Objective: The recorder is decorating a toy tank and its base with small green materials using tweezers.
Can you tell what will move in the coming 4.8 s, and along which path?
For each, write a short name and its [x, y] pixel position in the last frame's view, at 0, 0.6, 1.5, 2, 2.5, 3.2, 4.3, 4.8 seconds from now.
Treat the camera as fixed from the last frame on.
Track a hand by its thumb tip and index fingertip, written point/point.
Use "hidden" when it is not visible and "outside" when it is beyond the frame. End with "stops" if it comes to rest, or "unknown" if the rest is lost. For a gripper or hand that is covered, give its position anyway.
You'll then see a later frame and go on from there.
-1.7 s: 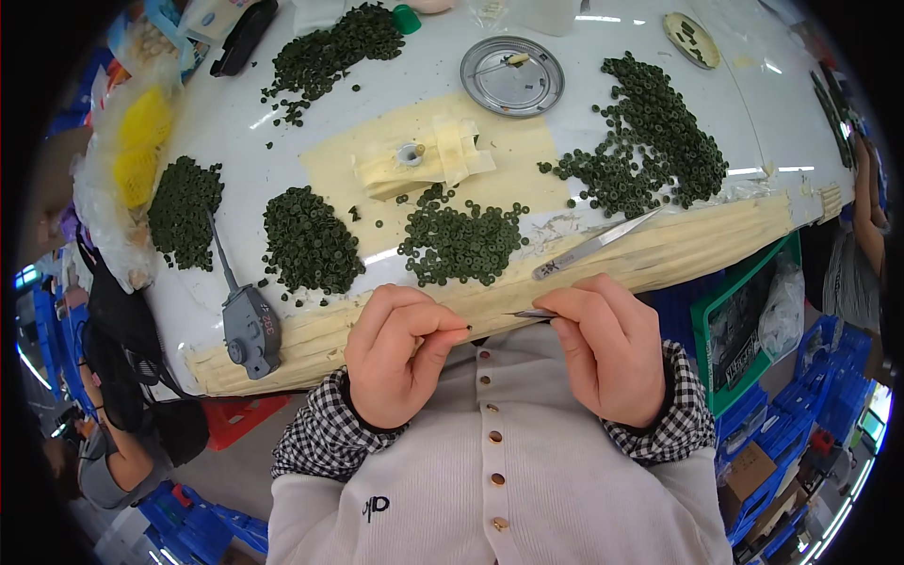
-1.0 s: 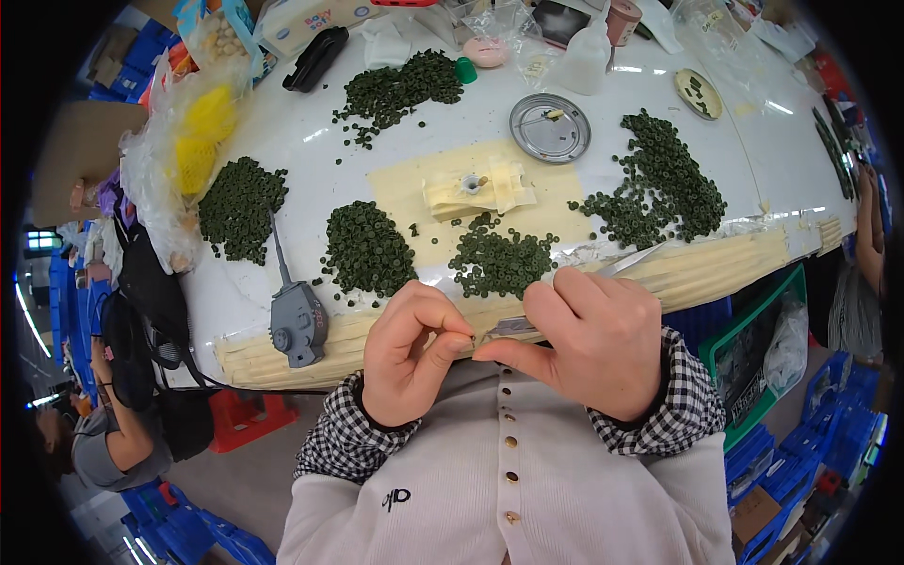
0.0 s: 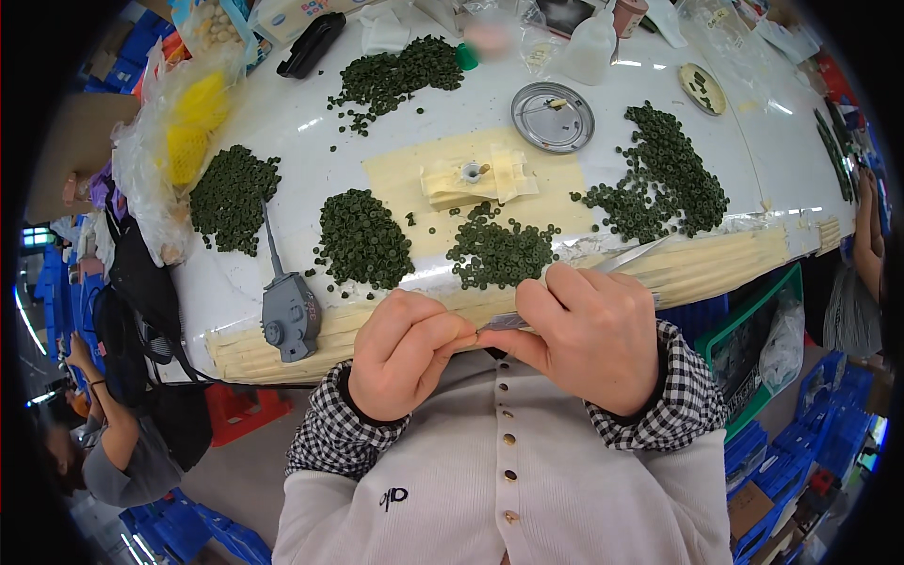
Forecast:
metal craft knife: [511, 322] [510, 322] [518, 339] [525, 363] [526, 378] [515, 384] [505, 306] [507, 308]
tiny dark model part: [477, 333] [477, 335] [478, 345] [469, 332] hidden hidden [469, 316] [472, 318]
left hand: [467, 334]/[462, 324] [467, 339]/[465, 323] [471, 343]/[462, 333] [459, 329]/[464, 329] stops
right hand: [489, 342]/[542, 309] [489, 343]/[543, 313] [498, 361]/[545, 327] [503, 338]/[483, 315] [502, 337]/[480, 329] [522, 341]/[489, 317] [472, 331]/[539, 299] [478, 326]/[540, 299]

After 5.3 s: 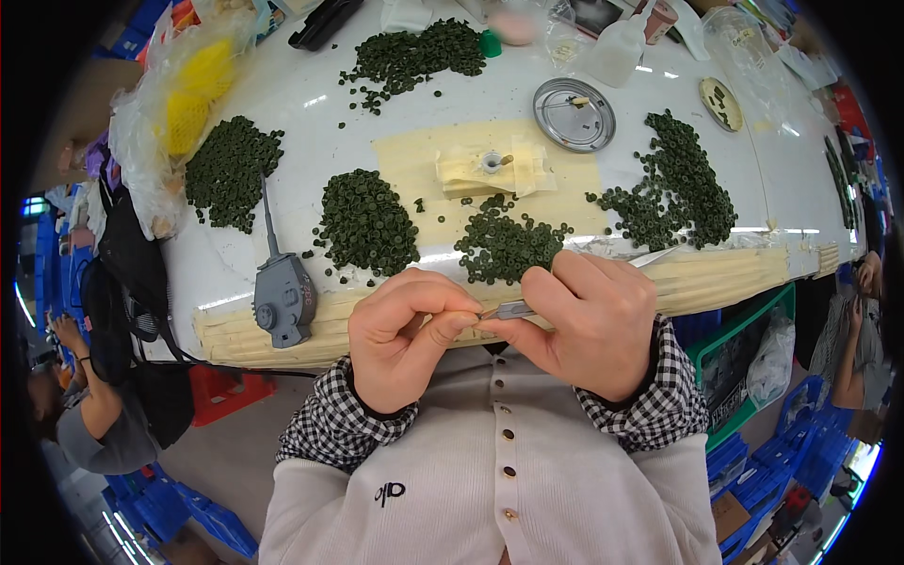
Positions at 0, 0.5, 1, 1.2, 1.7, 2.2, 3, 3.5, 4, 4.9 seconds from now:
metal craft knife: [517, 309] [536, 365] [526, 349] [528, 364] [528, 361] [537, 372] [530, 332] [566, 323] [546, 328] [583, 331]
left hand: [467, 318]/[467, 308] [466, 301]/[482, 307] [471, 311]/[482, 294] [459, 307]/[473, 293] [467, 307]/[482, 300] [479, 332]/[486, 324] [472, 328]/[491, 306] [477, 339]/[502, 310] [495, 341]/[506, 316] [496, 342]/[505, 312]
right hand: [487, 325]/[550, 299] [514, 327]/[502, 301] [517, 316]/[502, 283] [513, 331]/[488, 297] [516, 326]/[500, 298] [520, 343]/[512, 324] [534, 333]/[532, 317] [563, 331]/[554, 307] [575, 347]/[557, 306] [574, 348]/[556, 305]

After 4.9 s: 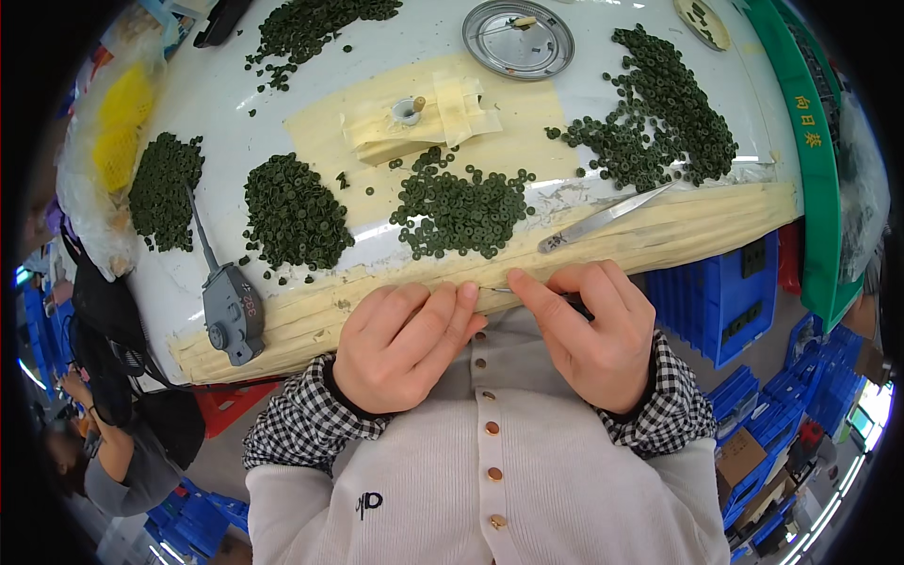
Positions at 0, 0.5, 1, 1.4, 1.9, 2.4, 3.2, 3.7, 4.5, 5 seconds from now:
metal craft knife: [565, 297] [498, 294] [494, 297] [551, 273] [604, 251] [535, 269] [592, 284] [751, 135] [769, 149] [769, 149]
metal tweezers: [600, 219] [600, 219] [600, 219] [600, 219] [600, 219] [600, 219] [600, 219] [600, 219] [614, 223] [573, 424]
left hand: [465, 320]/[467, 287] [464, 318]/[468, 288] [463, 317]/[469, 289] [467, 308]/[470, 288] [455, 320]/[441, 311] [374, 359]/[365, 338] [367, 323]/[359, 328] [331, 292]/[317, 239] [338, 275]/[342, 208] [366, 287]/[348, 237]
right hand: [557, 317]/[528, 271] [551, 327]/[524, 277] [545, 334]/[524, 280] [580, 285]/[565, 253] [611, 255]/[607, 225] [564, 245]/[554, 212] [590, 228]/[587, 199] [754, 138]/[753, 127] [632, 235]/[630, 199] [677, 522]/[500, 325]

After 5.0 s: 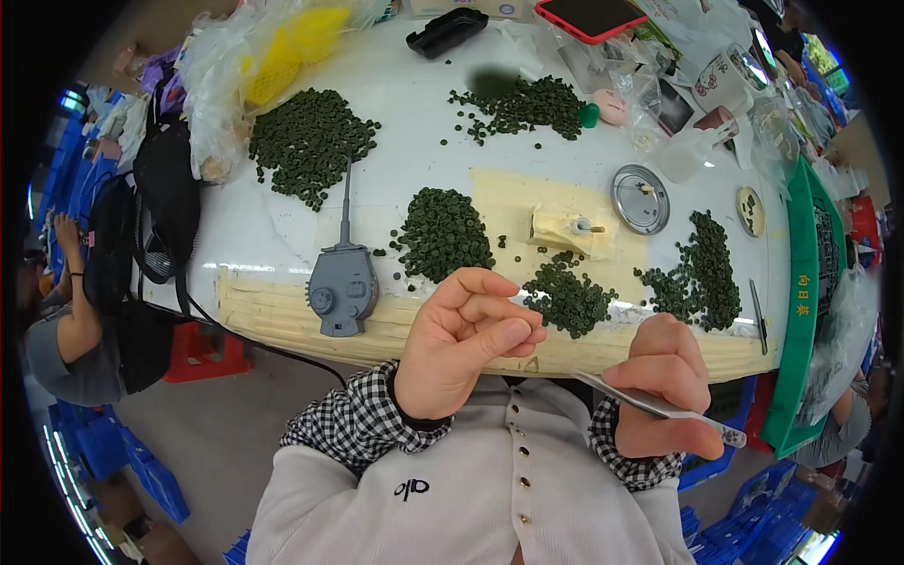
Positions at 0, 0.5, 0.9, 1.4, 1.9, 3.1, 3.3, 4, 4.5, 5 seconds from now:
gray toy tank turret: [342, 282] [342, 282] [342, 282] [342, 282] [336, 280] [497, 320] [499, 318] [495, 328] stops
metal tweezers: [661, 410] [618, 371] [597, 382] [601, 390] [584, 392] [583, 417] [569, 415] [561, 410] [605, 412] [620, 375]
tiny dark model part: hidden hidden [522, 309] [536, 312] [521, 313] [540, 335] [532, 334] [524, 333] [533, 347] hidden
left hand: [509, 323]/[508, 283] [498, 308]/[501, 270] [504, 317]/[487, 270] [485, 346]/[451, 273] [367, 302]/[284, 223] [501, 318]/[503, 266] [504, 312]/[506, 271] [516, 331]/[512, 284] [515, 344]/[513, 291] [512, 352]/[511, 288]
right hand: [704, 465]/[614, 368] [565, 370]/[575, 335] [543, 372]/[556, 338] [551, 373]/[566, 342] [535, 375]/[547, 346] [553, 393]/[564, 393] [547, 389]/[556, 389] [543, 389]/[550, 384] [556, 411]/[563, 378] [564, 384]/[570, 350]

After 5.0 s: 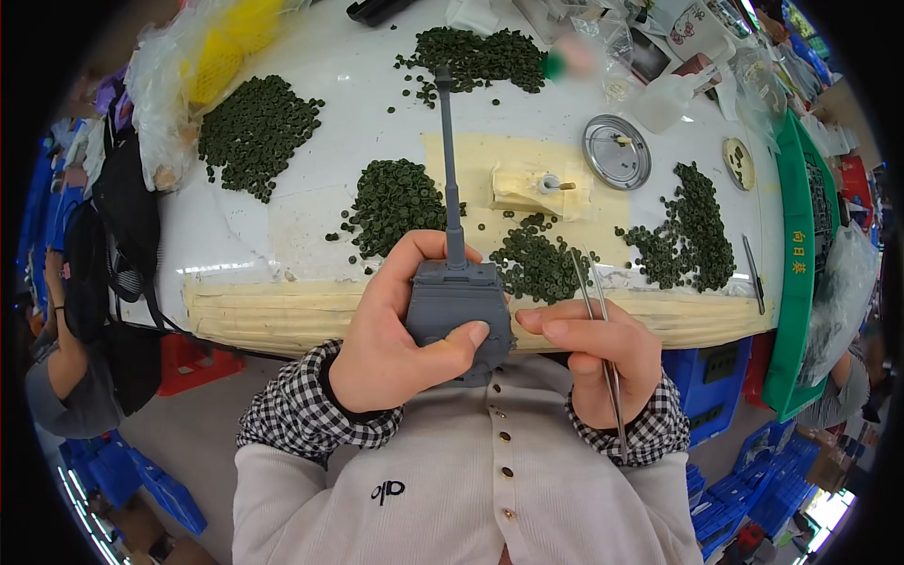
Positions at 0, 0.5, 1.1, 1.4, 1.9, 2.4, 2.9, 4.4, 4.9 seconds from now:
metal tweezers: [605, 353] [581, 319] [615, 346] [599, 355] [591, 342] [586, 339] [583, 345] [598, 347] [587, 341]
left hand: [481, 333]/[474, 261] [478, 340]/[477, 243] [480, 329]/[478, 252] [485, 330]/[486, 258] [482, 330]/[483, 256] [483, 324]/[480, 252] [481, 318]/[476, 249] [477, 320]/[472, 241] [479, 327]/[478, 249]
right hand: [541, 366]/[545, 328] [519, 334]/[537, 309] [564, 366]/[574, 311] [550, 374]/[549, 334] [543, 363]/[540, 327] [543, 359]/[537, 320] [532, 358]/[533, 324] [549, 375]/[542, 320] [536, 367]/[528, 324]

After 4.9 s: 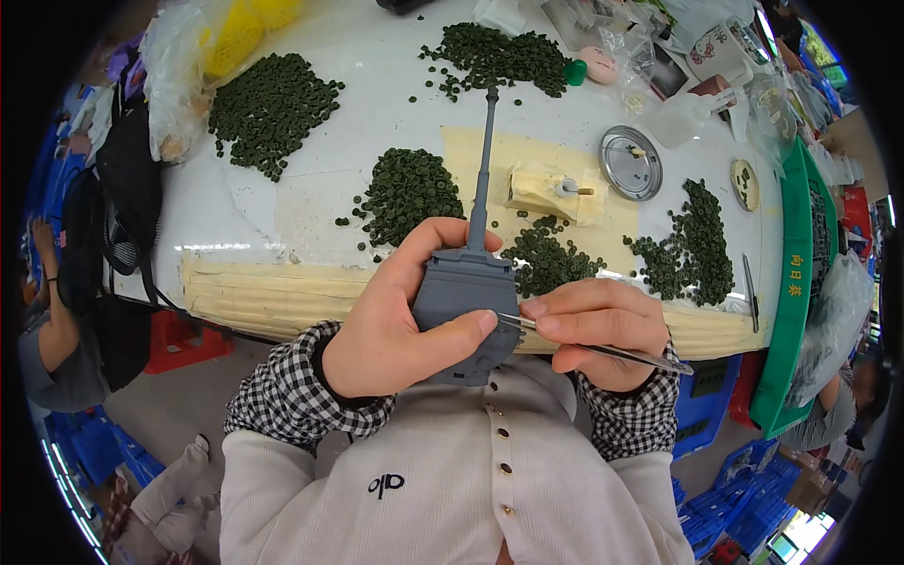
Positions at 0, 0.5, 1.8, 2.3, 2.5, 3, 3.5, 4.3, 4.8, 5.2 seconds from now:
gray toy tank turret: [466, 302] [468, 302] [462, 299] [464, 282] [466, 274] [463, 279] [464, 286] stops
metal tweezers: [595, 345] [595, 336] [610, 334] [663, 321] [689, 294] [628, 233] [661, 288] [601, 303] stops
glue needle with taped handle: [585, 191] [585, 191] [585, 191] [585, 191] [585, 191] [588, 187] [600, 281] [541, 298] [535, 297] [534, 295]
left hand: [488, 324]/[490, 246] [490, 324]/[491, 247] [480, 315]/[480, 239] [454, 290]/[469, 212] [457, 285]/[471, 208] [470, 276]/[492, 219] [480, 294]/[495, 227] [487, 308]/[495, 231] [486, 307]/[494, 231] [486, 300]/[496, 231]
right hand: [541, 368]/[539, 323] [541, 361]/[536, 323] [572, 364]/[562, 313] [651, 343]/[625, 294] [664, 270]/[653, 250] [589, 205]/[602, 182] [578, 279]/[602, 251] [526, 308]/[548, 278] stops

